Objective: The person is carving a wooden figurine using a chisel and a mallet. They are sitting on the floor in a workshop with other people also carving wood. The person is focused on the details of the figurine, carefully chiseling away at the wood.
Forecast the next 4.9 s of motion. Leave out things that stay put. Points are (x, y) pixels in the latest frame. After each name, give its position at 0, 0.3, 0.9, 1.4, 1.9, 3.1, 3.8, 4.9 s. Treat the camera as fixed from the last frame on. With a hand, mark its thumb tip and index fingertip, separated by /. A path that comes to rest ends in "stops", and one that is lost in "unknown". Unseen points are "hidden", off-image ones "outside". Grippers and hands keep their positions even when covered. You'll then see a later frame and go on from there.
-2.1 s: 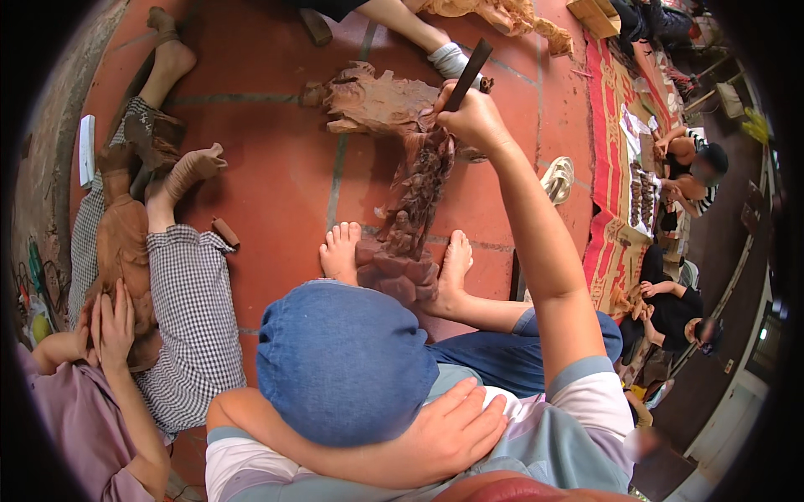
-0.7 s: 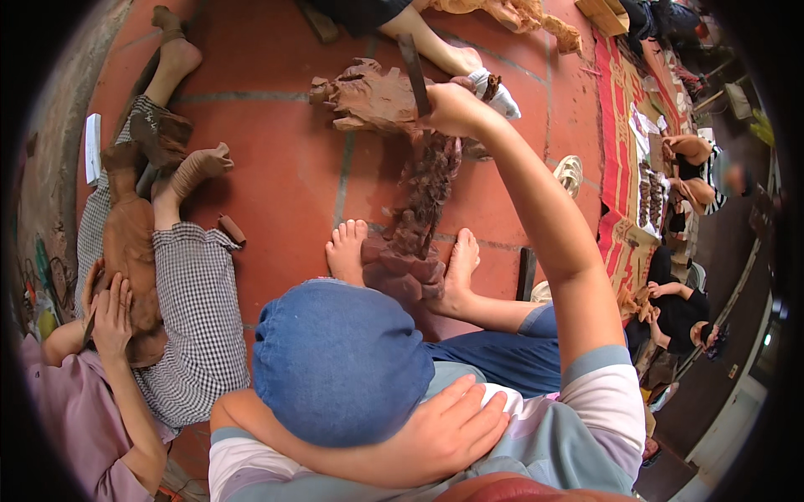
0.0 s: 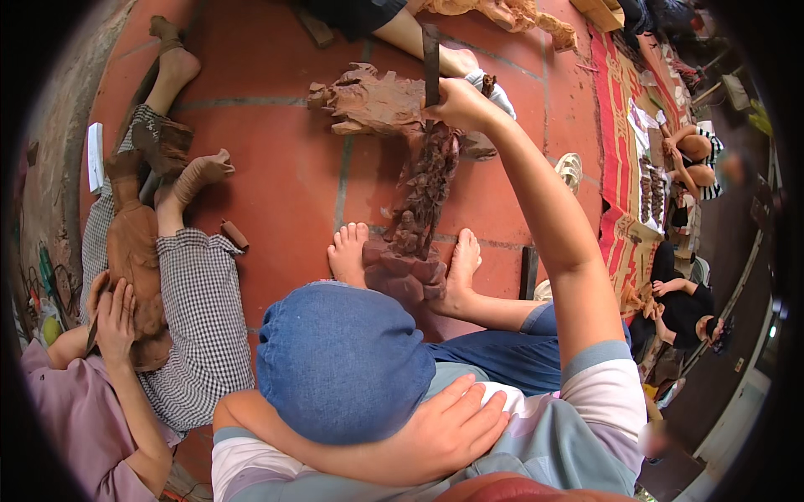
flat metal chisel: (431, 70) (423, 77) (416, 68) (404, 78) (392, 94) (387, 78) (403, 78) (410, 69)
left hand: (480, 439)/(501, 411) (482, 439)/(503, 410) (480, 439)/(502, 410) (470, 425)/(504, 402) (465, 426)/(500, 403) (466, 431)/(504, 409) (473, 436)/(510, 406) (472, 439)/(504, 407)
right hand: (424, 119)/(428, 109) (421, 122)/(421, 106) (418, 120)/(418, 105) (413, 128)/(411, 111) (407, 135)/(406, 118) (408, 121)/(405, 113) (410, 122)/(414, 106) (414, 114)/(419, 107)

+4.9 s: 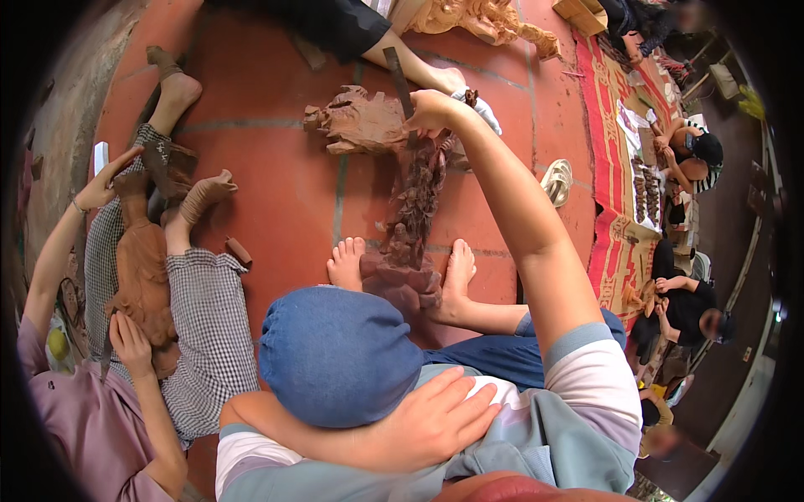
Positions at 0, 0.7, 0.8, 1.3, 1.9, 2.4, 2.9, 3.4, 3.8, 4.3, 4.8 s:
flat metal chisel: (400, 88) (412, 87) (401, 94) (414, 87) (535, 174) (506, 175) (523, 177) (514, 179) (505, 189) (484, 211) (458, 222)
left hand: (464, 434)/(494, 402) (465, 435)/(496, 403) (465, 434)/(493, 402) (466, 433)/(494, 403) (464, 433)/(493, 405) (457, 420)/(492, 397) (477, 409)/(508, 395) (292, 258)/(315, 230) (387, 231)/(364, 204) (391, 221)/(383, 200) (398, 215)/(377, 192)
right hand: (404, 131)/(409, 124) (407, 133)/(414, 124) (406, 138)/(412, 125) (410, 135)/(412, 124) (502, 163)/(504, 159) (481, 159)/(484, 163) (507, 158)/(504, 163) (500, 163)/(498, 171) (493, 185)/(493, 192) (484, 198)/(488, 202) (450, 205)/(453, 204)

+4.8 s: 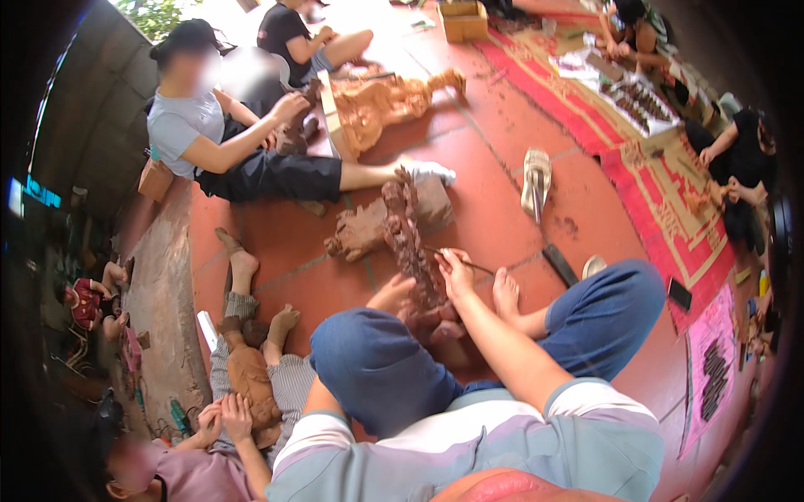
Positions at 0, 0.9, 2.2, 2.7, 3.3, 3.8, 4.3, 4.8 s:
flat metal chisel: (462, 261) (450, 282) (438, 274) (430, 250) (410, 248) (411, 241) (408, 245) (405, 248)
left hand: (412, 283)/(401, 277) (411, 280)/(416, 268) (412, 291)/(401, 279) stops
right hand: (447, 253)/(450, 251) (430, 265)/(430, 260) (425, 275)/(424, 264) (418, 251)/(417, 238) (400, 248)/(400, 239) (399, 241)/(398, 235) (397, 245)/(399, 240) (394, 247)/(394, 240)

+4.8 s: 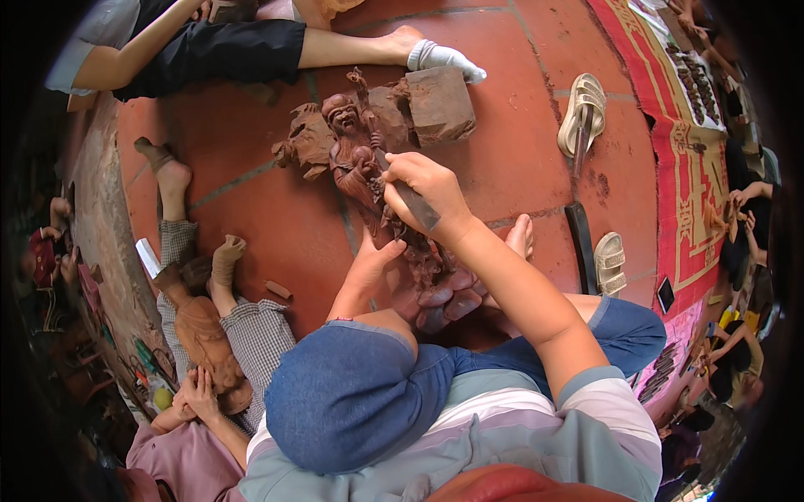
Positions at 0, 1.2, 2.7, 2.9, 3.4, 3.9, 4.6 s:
flat metal chisel: (408, 192) (423, 195) (425, 166) (424, 166) (423, 162) (426, 156) (429, 160)
right hand: (391, 186)/(392, 176) (406, 189)/(409, 183) (399, 162)/(403, 162) (400, 170)/(407, 168) (395, 163)/(400, 161) (396, 160)/(399, 157) (403, 163)/(406, 161)

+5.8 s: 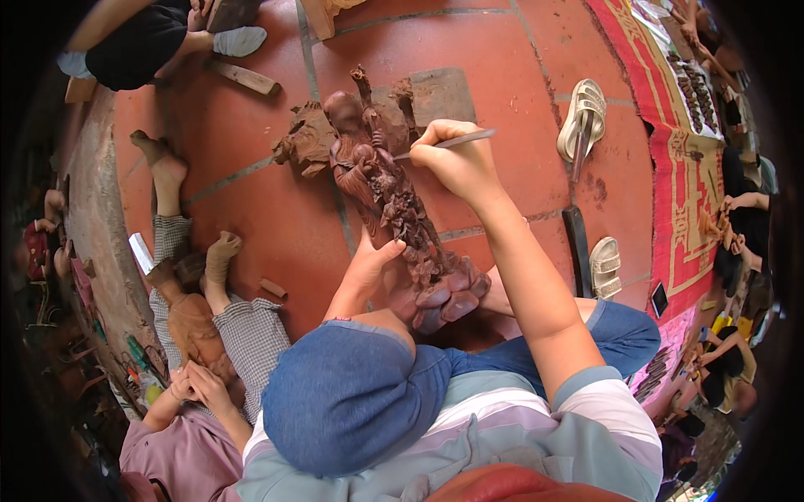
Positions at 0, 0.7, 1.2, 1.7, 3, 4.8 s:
flat metal chisel: (446, 143) (433, 154) (443, 159) (436, 151) (418, 125) (512, 251)
right hand: (418, 152)/(419, 153) (406, 158)/(406, 153) (414, 158)/(417, 158) (407, 150)/(409, 150) (389, 146)/(394, 138) (492, 248)/(493, 251)

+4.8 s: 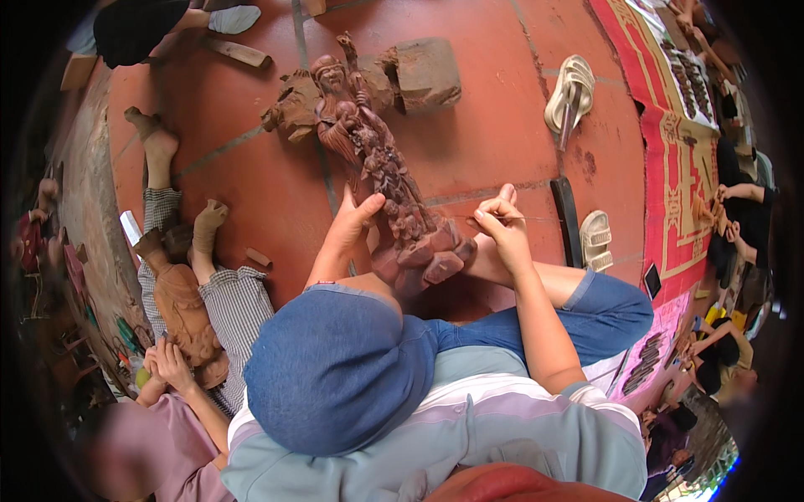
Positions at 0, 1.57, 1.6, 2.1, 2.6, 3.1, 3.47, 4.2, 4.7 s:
flat metal chisel: (498, 216) (467, 230) (476, 232) (467, 242) (470, 234) (466, 221) (469, 215) (461, 218) (465, 211)
dark reddish carved wooden figurine: (386, 171) (390, 163) (391, 163) (384, 165) (380, 168) (389, 150) (398, 143) stops
left hand: (380, 195)/(364, 169) (400, 190)/(361, 156) (402, 190)/(360, 155) (402, 191)/(351, 156) (409, 194)/(365, 151) (409, 217)/(369, 176) (410, 214)/(369, 174) (411, 210)/(370, 171) (417, 209)/(373, 172)
right hand: (477, 213)/(478, 216) (445, 211)/(449, 209) (452, 214)/(456, 212) (442, 219)/(448, 211) (446, 221)/(457, 204) (445, 207)/(452, 204) (450, 202)/(456, 200) (440, 211)/(450, 200) (446, 202)/(454, 196)

